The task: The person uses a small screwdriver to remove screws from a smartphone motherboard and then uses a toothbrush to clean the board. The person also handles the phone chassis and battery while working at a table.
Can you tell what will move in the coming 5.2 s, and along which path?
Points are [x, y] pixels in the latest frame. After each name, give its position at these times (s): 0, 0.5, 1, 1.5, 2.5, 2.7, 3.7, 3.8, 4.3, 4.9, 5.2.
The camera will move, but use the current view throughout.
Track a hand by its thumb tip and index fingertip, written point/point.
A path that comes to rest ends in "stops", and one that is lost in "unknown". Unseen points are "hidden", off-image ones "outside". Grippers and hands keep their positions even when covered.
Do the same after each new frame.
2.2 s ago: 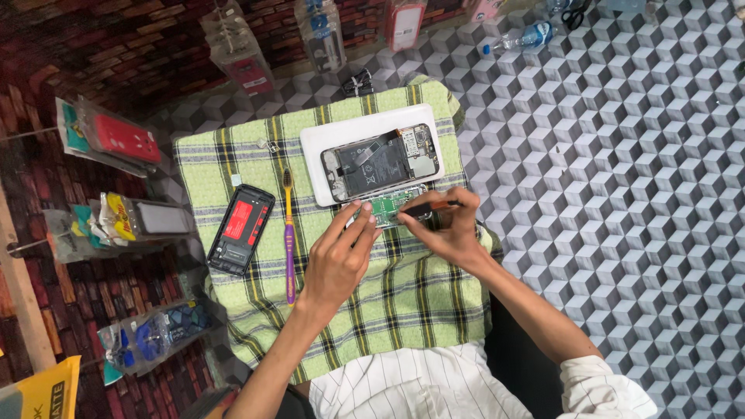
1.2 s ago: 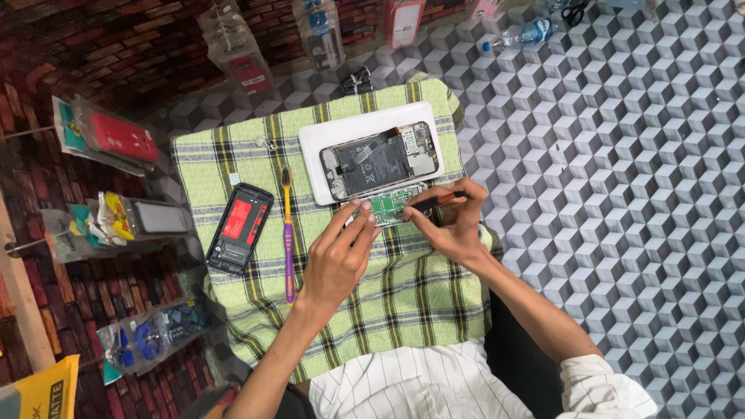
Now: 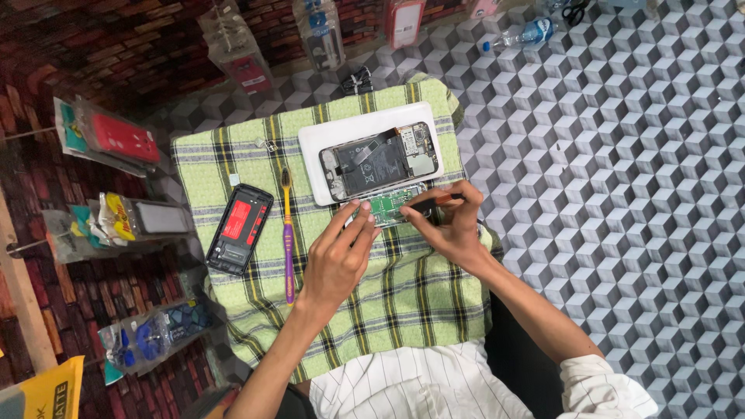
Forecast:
small black and orange screwdriver: [432, 203] [432, 210] [423, 230] [425, 220] [434, 207] [433, 209] [425, 219] [424, 219] [424, 218] [421, 219] [423, 212]
right hand: [408, 208]/[444, 193] [406, 215]/[440, 207] [394, 226]/[426, 230] [400, 219]/[436, 216] [410, 209]/[449, 201] [406, 213]/[445, 209] [401, 222]/[432, 215] [402, 222]/[432, 216] [403, 220]/[436, 216] [396, 225]/[422, 216] [401, 218]/[433, 211]

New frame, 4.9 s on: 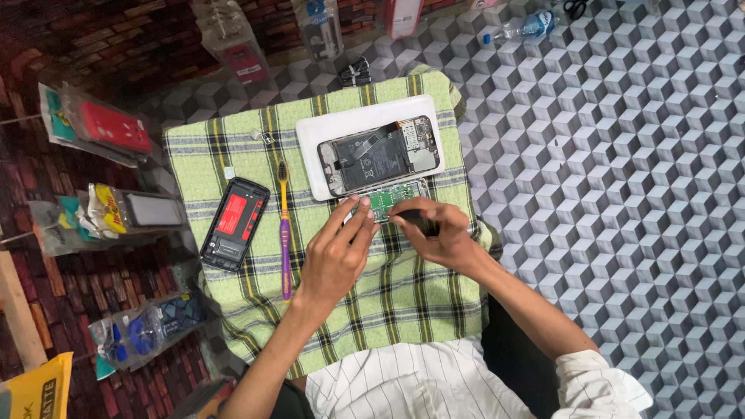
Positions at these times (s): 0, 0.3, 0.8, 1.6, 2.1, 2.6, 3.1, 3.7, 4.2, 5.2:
right hand: [396, 219]/[424, 212] [402, 213]/[435, 206] [401, 210]/[435, 203] [400, 214]/[434, 207] [400, 213]/[433, 207] [401, 212]/[433, 205] [395, 217]/[427, 212] [398, 212]/[432, 204] stops

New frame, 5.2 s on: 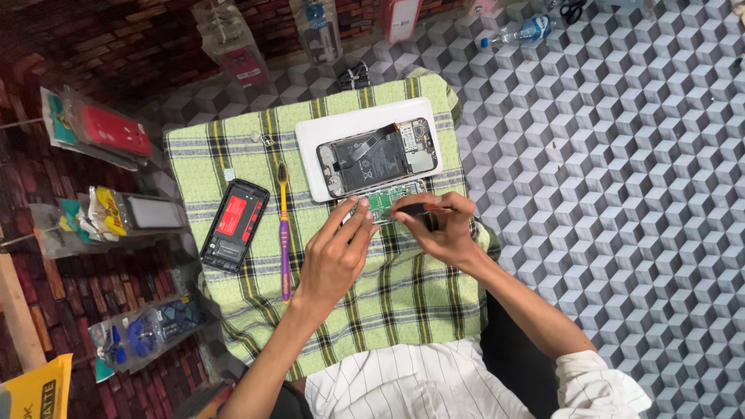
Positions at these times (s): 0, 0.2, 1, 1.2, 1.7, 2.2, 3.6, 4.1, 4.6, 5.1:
small black and orange screwdriver: [423, 208] [421, 209] [419, 209] [419, 208] [413, 220] [417, 208] stops
right hand: [402, 214]/[434, 205] [400, 215]/[432, 206] [398, 215]/[430, 208] [398, 216]/[429, 205] [392, 222]/[422, 221] [390, 216]/[425, 206] [394, 215]/[426, 206] [397, 216]/[428, 208] stops

